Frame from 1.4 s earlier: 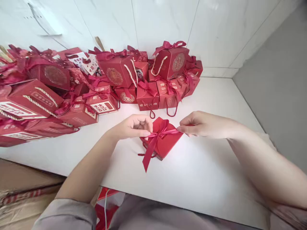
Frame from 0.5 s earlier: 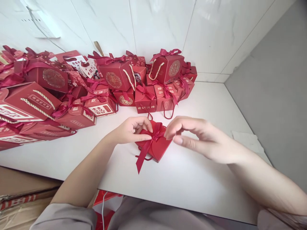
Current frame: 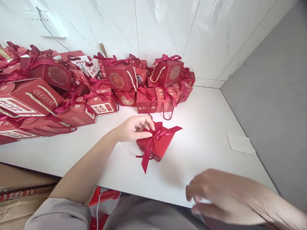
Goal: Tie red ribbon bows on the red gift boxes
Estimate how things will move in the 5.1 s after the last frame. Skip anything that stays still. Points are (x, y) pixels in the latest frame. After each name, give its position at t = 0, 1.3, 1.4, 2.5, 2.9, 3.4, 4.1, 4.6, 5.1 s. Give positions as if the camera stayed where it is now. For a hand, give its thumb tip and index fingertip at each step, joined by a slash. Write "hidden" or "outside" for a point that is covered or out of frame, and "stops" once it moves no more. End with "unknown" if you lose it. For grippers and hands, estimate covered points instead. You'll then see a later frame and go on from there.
red gift box with ribbon bow and red cord handles: (156, 141) (151, 138) (151, 138) (157, 137) (156, 137) (158, 134) (158, 130) stops
left hand: (152, 135)/(152, 131) (151, 134)/(147, 123) (151, 135)/(148, 123) (151, 127)/(151, 127) (148, 128)/(149, 129) (148, 126)/(148, 126) (150, 122)/(148, 122) (150, 123)/(150, 123) (148, 118)/(150, 122)

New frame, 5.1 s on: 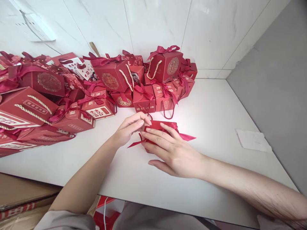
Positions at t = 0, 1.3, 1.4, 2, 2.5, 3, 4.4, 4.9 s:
red gift box with ribbon bow and red cord handles: (160, 134) (156, 144) (156, 144) (156, 136) (155, 136) (156, 136) (163, 142) (162, 143)
left hand: (145, 122)/(149, 126) (157, 145)/(155, 134) (154, 139)/(154, 133) (150, 131)/(151, 125) (149, 130)/(150, 130) (150, 133)/(151, 129) (149, 134)/(147, 130) (154, 136)/(147, 141)
right hand: (151, 161)/(144, 147) (167, 136)/(163, 133) (168, 137)/(170, 131) (184, 134)/(183, 140) (178, 149)/(183, 156) (197, 137)/(195, 146) (169, 128)/(165, 135) (167, 140)/(176, 143)

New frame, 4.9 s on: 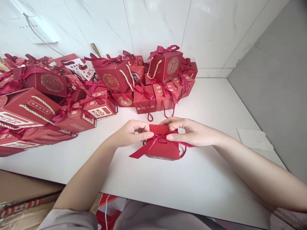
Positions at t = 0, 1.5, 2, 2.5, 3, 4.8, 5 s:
red gift box with ribbon bow and red cord handles: (163, 142) (165, 138) (153, 120) (153, 119) (154, 123) (164, 115) (168, 111)
left hand: (154, 135)/(147, 140) (154, 157)/(153, 109) (144, 130)/(144, 105) (143, 129)/(141, 106) (147, 136)/(144, 106) (147, 116)/(151, 108) (157, 114)/(160, 103)
right hand: (167, 138)/(176, 141) (176, 112)/(166, 121) (183, 115)/(171, 117) (172, 122)/(171, 127) (160, 143)/(170, 106) (178, 115)/(171, 102) (183, 112)/(180, 100)

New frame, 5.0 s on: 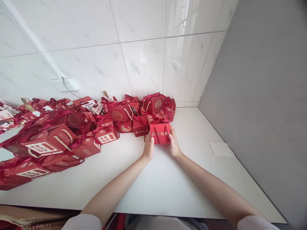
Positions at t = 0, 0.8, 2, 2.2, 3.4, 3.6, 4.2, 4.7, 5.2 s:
red gift box with ribbon bow and red cord handles: (160, 134) (161, 133) (160, 134) (166, 134) (168, 137) (168, 140) (165, 141) (186, 129) (165, 135)
left hand: (152, 136)/(155, 129) (150, 132)/(163, 133) (153, 132)/(159, 135) unknown
right hand: (169, 134)/(168, 125) (171, 135)/(160, 132) (169, 130)/(161, 131) (176, 131)/(166, 129) (169, 148)/(176, 125) (168, 151)/(177, 126) (177, 140)/(168, 134) (192, 128)/(182, 125) (172, 142)/(178, 124)

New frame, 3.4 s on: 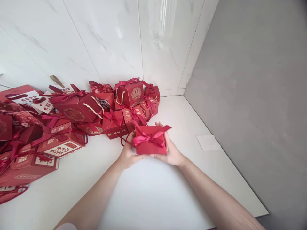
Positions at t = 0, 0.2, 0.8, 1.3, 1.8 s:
red gift box with ribbon bow and red cord handles: (151, 140) (151, 144) (147, 145) (172, 126) (147, 138)
left hand: (148, 155)/(143, 132) (148, 152)/(138, 127) (127, 141)/(142, 138) (135, 143)/(147, 138) (136, 151)/(132, 125)
right hand: (152, 156)/(159, 123) (151, 158)/(160, 124) (161, 145)/(150, 136) (179, 125)/(167, 122) (155, 148)/(162, 122)

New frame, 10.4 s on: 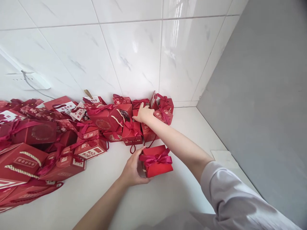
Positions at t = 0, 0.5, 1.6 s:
red gift box with ribbon bow and red cord handles: (156, 161) (145, 156) (144, 126)
red gift box with gold emblem and gold rope handles: (141, 110) (150, 92) (182, 157)
left hand: (150, 176)/(145, 147) (145, 171)/(124, 144) (148, 125)/(150, 114)
right hand: (133, 117)/(143, 104) (151, 97)/(162, 72) (186, 171)/(177, 135)

